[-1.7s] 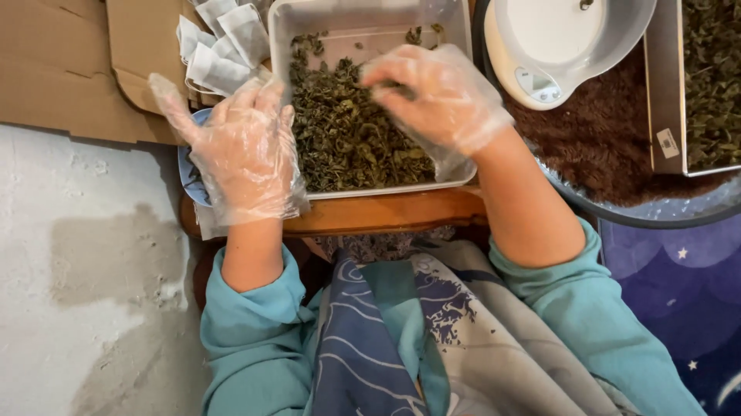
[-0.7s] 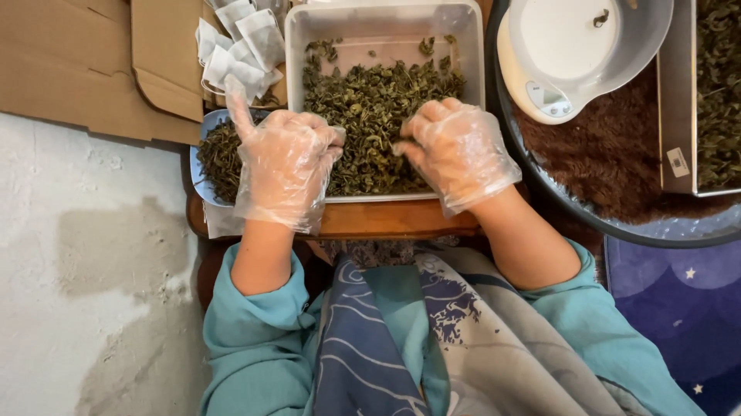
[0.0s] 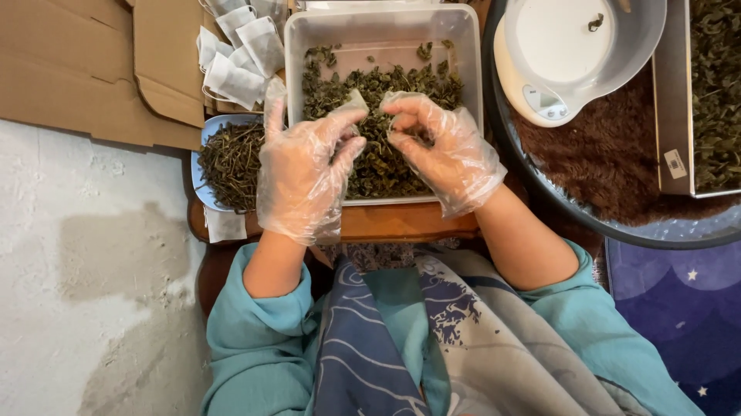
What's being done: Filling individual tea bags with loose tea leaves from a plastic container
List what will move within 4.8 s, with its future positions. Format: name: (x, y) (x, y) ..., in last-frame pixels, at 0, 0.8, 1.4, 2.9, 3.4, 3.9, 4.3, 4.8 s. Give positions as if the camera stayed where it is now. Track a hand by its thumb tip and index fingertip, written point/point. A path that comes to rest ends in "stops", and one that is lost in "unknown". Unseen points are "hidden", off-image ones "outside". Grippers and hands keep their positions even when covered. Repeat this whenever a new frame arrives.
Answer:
thin tea stem: hidden hidden hidden hidden (390, 137) (367, 141) hidden hidden
left hand: (361, 137)/(362, 117) (380, 144)/(382, 134) (380, 142)/(373, 140) (234, 143)/(237, 155) (342, 123)/(340, 122) (363, 146)/(348, 134) (172, 162)/(213, 185) (328, 104)/(347, 72)
right hand: (390, 135)/(382, 107) (390, 140)/(382, 108) (367, 152)/(363, 130) (385, 162)/(407, 137) (401, 135)/(406, 131) (378, 146)/(377, 131) (391, 154)/(386, 138) (385, 153)/(391, 131)

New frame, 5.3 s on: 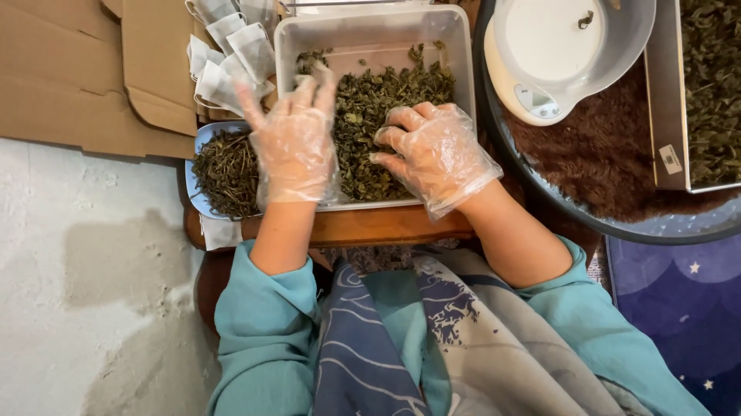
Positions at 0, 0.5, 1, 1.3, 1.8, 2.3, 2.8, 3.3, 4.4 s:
dried tea leaf sprig: hidden hidden (372, 138) (372, 136) (307, 127) hidden hidden hidden hidden
left hand: (309, 121)/(331, 65) (326, 109)/(329, 108) (365, 135)/(359, 136) (371, 134)/(364, 132) (270, 118)/(287, 154) (278, 109)/(251, 190) (346, 125)/(335, 131) (351, 135)/(345, 132) (363, 143)/(363, 137)
right hand: (374, 156)/(382, 136) (374, 156)/(380, 135) (363, 145)/(352, 124) (390, 127)/(371, 119) (371, 145)/(370, 140) (398, 132)/(396, 135) (386, 146)/(391, 134) (372, 151)/(374, 127) (401, 167)/(406, 110)

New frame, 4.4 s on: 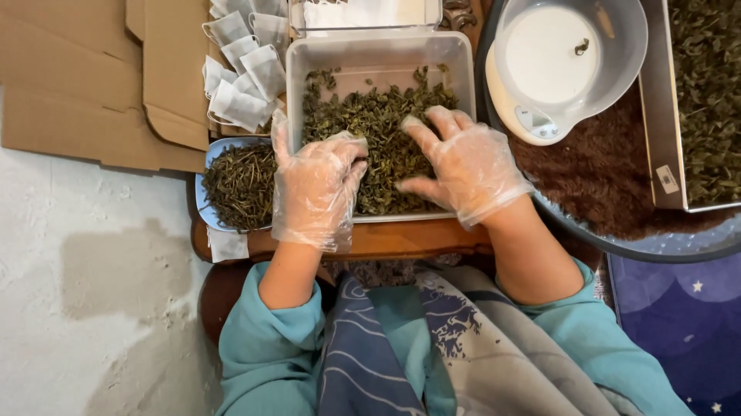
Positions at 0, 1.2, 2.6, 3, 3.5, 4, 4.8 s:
left hand: (368, 159)/(369, 153) (331, 135)/(332, 125) (353, 163)/(347, 159) (329, 150)/(332, 144) (351, 162)/(350, 158) (358, 173)/(356, 161) (340, 143)/(327, 134)
right hand: (405, 183)/(410, 128) (386, 151)/(377, 106) (395, 166)/(397, 158) (382, 170)/(388, 165) (388, 173)/(391, 158) (378, 207)/(382, 173) (394, 163)/(400, 144)

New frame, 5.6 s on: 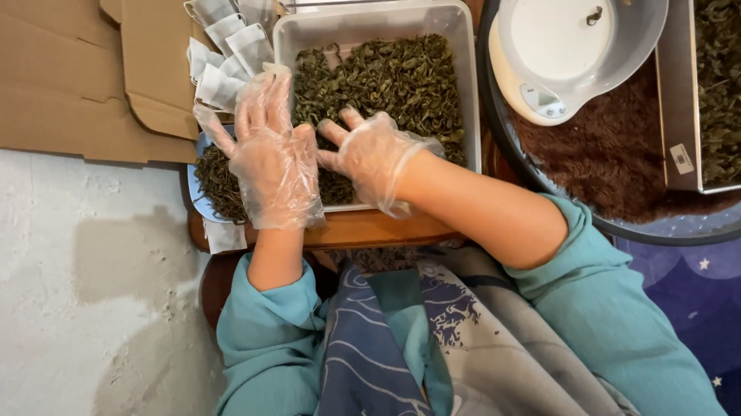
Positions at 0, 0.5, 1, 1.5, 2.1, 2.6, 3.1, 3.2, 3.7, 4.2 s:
handful of dried tea leaves: hidden hidden (388, 95) (431, 101) hidden hidden hidden hidden hidden hidden
handful of dried tea leaves: hidden hidden hidden hidden hidden hidden (401, 133) (426, 122) hidden hidden
left hand: (306, 121)/(285, 72) (319, 122)/(292, 76) (316, 124)/(300, 79) (324, 117)/(302, 85) (323, 122)/(324, 108) (331, 127)/(329, 112) (330, 128)/(331, 114) (328, 127)/(329, 114) (338, 136)/(344, 128) (351, 137)/(353, 120)
right hand: (391, 204)/(309, 151) (391, 213)/(313, 158) (392, 123)/(379, 57) (438, 99)/(416, 59) (414, 116)/(393, 101) (378, 180)/(362, 141) (398, 132)/(384, 105) (409, 116)/(395, 92) (408, 108)/(407, 108) (396, 118)/(392, 118)

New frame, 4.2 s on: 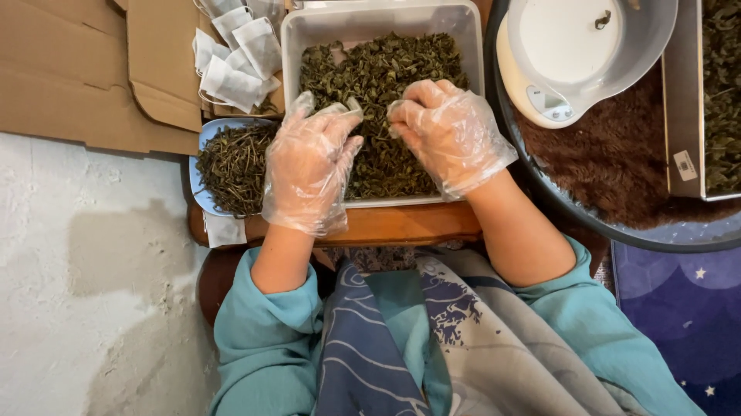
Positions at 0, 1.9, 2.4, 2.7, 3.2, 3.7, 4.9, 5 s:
left hand: (357, 132)/(359, 114) (334, 129)/(331, 120) (356, 139)/(348, 125) (368, 148)/(371, 130) (365, 139)/(361, 139) (287, 126)/(280, 124) (364, 211)/(351, 208) (364, 210)/(359, 208)
right hand: (402, 114)/(398, 114) (400, 126)/(400, 129) (388, 137)/(393, 125) (381, 143)/(385, 138) (378, 135)/(378, 134) (379, 139)/(386, 132) (399, 103)/(403, 85) (405, 97)/(407, 82)

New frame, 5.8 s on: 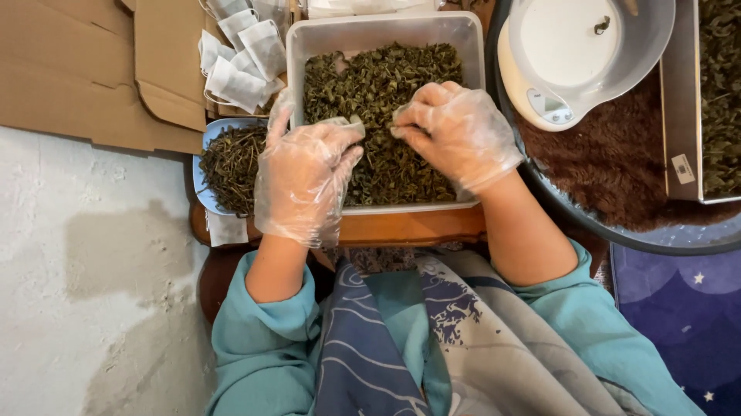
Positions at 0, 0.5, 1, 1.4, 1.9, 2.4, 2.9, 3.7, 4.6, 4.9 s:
left hand: (366, 149)/(362, 139) (380, 148)/(379, 134) (357, 137)/(365, 140) (374, 136)/(368, 148) (372, 144)/(369, 144) (382, 151)/(379, 145) (385, 147)/(373, 137) (377, 139)/(374, 135) (375, 144)/(374, 149) (354, 135)/(357, 146)
right hand: (400, 132)/(405, 125) (383, 137)/(386, 137) (396, 118)/(402, 117) (404, 130)/(410, 129) (396, 137)/(389, 130) (384, 143)/(384, 141) (373, 145)/(377, 133) (384, 139)/(381, 138) stops

